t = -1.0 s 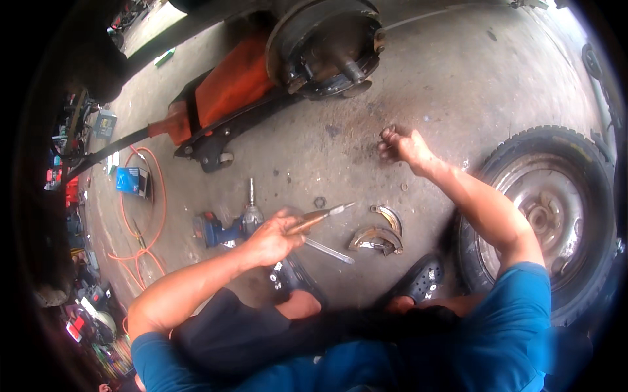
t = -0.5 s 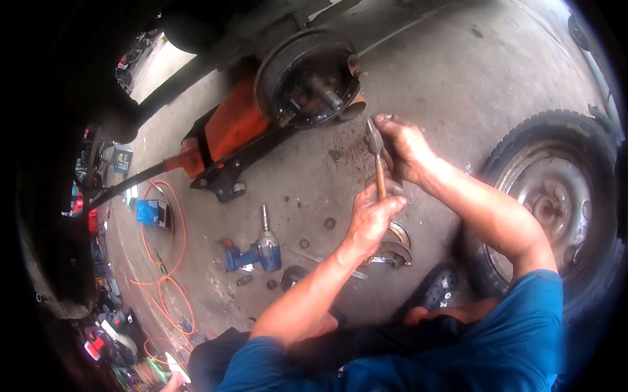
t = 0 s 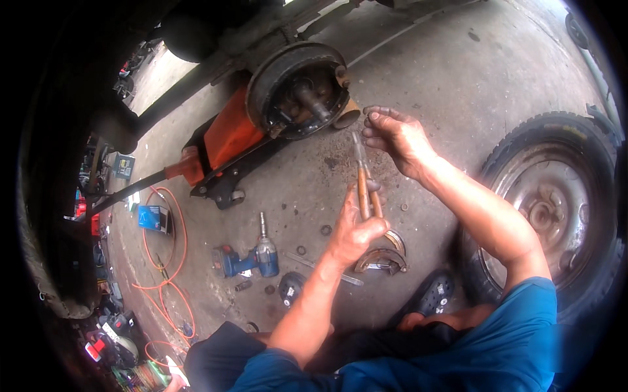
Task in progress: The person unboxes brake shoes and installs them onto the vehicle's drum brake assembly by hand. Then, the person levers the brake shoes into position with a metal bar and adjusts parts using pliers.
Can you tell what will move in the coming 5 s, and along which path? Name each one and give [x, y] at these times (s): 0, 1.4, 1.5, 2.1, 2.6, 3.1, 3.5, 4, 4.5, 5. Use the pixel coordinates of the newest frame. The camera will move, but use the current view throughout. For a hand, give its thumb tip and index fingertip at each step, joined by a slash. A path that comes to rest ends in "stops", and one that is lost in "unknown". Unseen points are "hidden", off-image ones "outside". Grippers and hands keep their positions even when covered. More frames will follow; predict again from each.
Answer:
orange-handled pliers: [363, 173] [365, 166] [365, 165] [363, 163] [361, 164] [362, 164] [361, 161] [359, 120] [365, 100] [349, 122]
small metal retaining clip: [365, 114] [365, 121] [364, 121] [361, 121] [359, 121] [361, 123] [360, 120] [348, 84] hidden hidden
left hand: [383, 222]/[377, 185] [372, 218]/[374, 169] [372, 217]/[373, 169] [368, 213]/[372, 169] [375, 214]/[371, 171] [374, 214]/[373, 172] [375, 205]/[373, 165] [388, 144]/[384, 122] [401, 103]/[405, 100] [387, 150]/[384, 136]
right hand: [374, 114]/[368, 113] [373, 117]/[370, 113] [373, 117]/[370, 113] [370, 120]/[367, 116] [368, 121]/[365, 116] [370, 122]/[368, 119] [368, 118]/[365, 114] [357, 84]/[359, 83] [352, 83]/[354, 84] [346, 77]/[346, 84]

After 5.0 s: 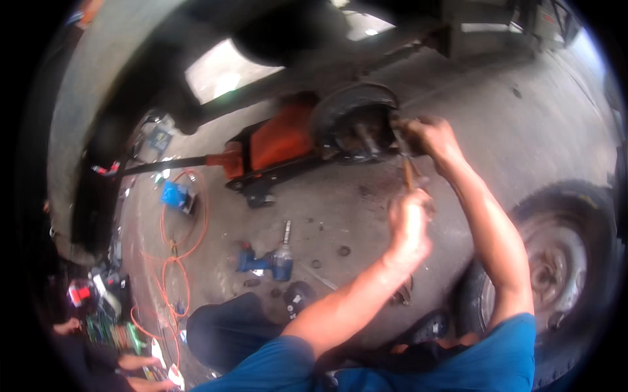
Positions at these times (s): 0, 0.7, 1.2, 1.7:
orange-handled pliers: [406, 164] [458, 192] [342, 271] [334, 262]
left hand: [432, 197]/[432, 184] [465, 208]/[468, 212] [315, 273]/[320, 266] [308, 264]/[317, 259]
right hand: [413, 123]/[411, 128] [431, 124]/[435, 133] [439, 149]/[441, 156] [395, 218]/[398, 209]

